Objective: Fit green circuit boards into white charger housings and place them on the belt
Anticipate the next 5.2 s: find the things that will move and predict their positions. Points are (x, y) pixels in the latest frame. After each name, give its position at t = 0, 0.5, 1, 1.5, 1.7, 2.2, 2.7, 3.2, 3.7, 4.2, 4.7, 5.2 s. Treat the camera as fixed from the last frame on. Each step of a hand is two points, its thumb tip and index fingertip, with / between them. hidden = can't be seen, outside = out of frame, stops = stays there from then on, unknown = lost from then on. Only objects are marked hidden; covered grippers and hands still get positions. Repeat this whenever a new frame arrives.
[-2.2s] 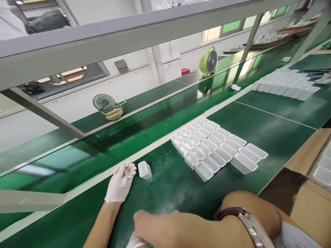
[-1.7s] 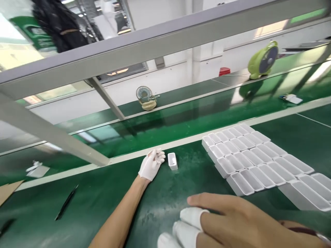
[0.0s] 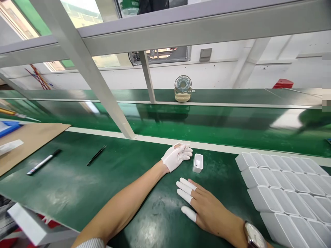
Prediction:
white charger housing: (198, 163) (198, 163) (198, 163) (198, 163) (198, 163) (198, 163) (198, 163) (198, 163) (198, 163) (198, 163) (195, 160) (189, 153)
green circuit board with white plug: outside outside outside outside outside outside outside outside outside outside outside (214, 190)
left hand: (188, 146)/(189, 146) (189, 150)/(192, 149) (190, 151)/(193, 151) (191, 152)/(194, 152) (192, 152)/(194, 152) (195, 156)/(196, 157) (192, 160)/(194, 157) (193, 167)/(193, 162) (187, 158)/(188, 155) (187, 153)/(189, 149) (197, 173)/(196, 149) (193, 162)/(193, 153)
right hand: (186, 206)/(177, 192) (187, 207)/(177, 195) (188, 208)/(176, 195) (191, 213)/(179, 198) (191, 213)/(179, 198) (191, 214)/(179, 199) outside (176, 200)/(177, 199) (200, 173)/(201, 168) (240, 137)/(240, 132) unknown

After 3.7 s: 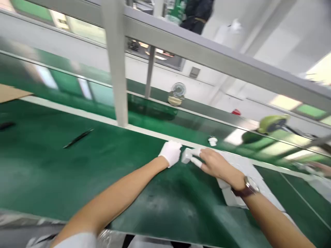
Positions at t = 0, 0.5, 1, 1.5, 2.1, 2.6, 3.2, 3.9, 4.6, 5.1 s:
white charger housing: (187, 156) (187, 156) (187, 153) (183, 147) (185, 155) (184, 156) (176, 159) (178, 167) stops
green circuit board with white plug: (213, 141) (213, 141) (223, 152) (236, 167) (251, 190) (263, 165) (215, 156) (201, 165) (198, 165) (197, 166)
left hand: (181, 151)/(181, 149) (180, 147)/(182, 145) (189, 162)/(189, 145) (187, 154)/(187, 147) (189, 163)/(188, 149) (187, 165)/(187, 153) (181, 169)/(182, 150) (177, 173)/(187, 150) (179, 173)/(190, 150) (179, 171)/(190, 150)
right hand: (196, 160)/(194, 158) (217, 141)/(217, 137) unknown

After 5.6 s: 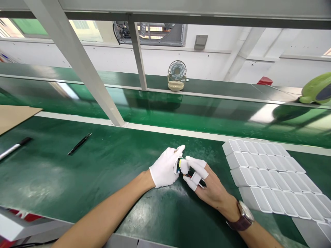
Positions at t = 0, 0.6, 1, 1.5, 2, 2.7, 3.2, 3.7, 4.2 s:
white charger housing: (177, 166) (177, 167) (178, 166) (182, 163) (181, 159) (184, 162) (179, 164) stops
green circuit board with white plug: (187, 169) (187, 170) (187, 169) (190, 166) (178, 158) (180, 153) (177, 154) (177, 158) (177, 156)
left hand: (176, 169)/(185, 146) (177, 170)/(185, 147) (178, 169)/(185, 147) (182, 172)/(189, 150) (187, 164)/(184, 148) (186, 158)/(183, 148) (172, 146)/(179, 143) (184, 162)/(182, 146) (180, 152)/(181, 147)
right hand: (190, 178)/(188, 162) (190, 178)/(189, 161) (189, 178)/(189, 161) (189, 173)/(195, 155) (192, 168)/(189, 154) (189, 171)/(183, 162) (188, 169)/(182, 162) (186, 170)/(179, 162) (185, 169)/(180, 157)

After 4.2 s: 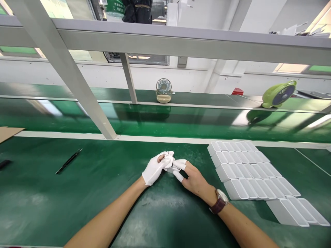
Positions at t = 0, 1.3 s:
green circuit board with white plug: (169, 162) (171, 168)
left hand: (171, 158)/(173, 154) (165, 153)/(169, 151)

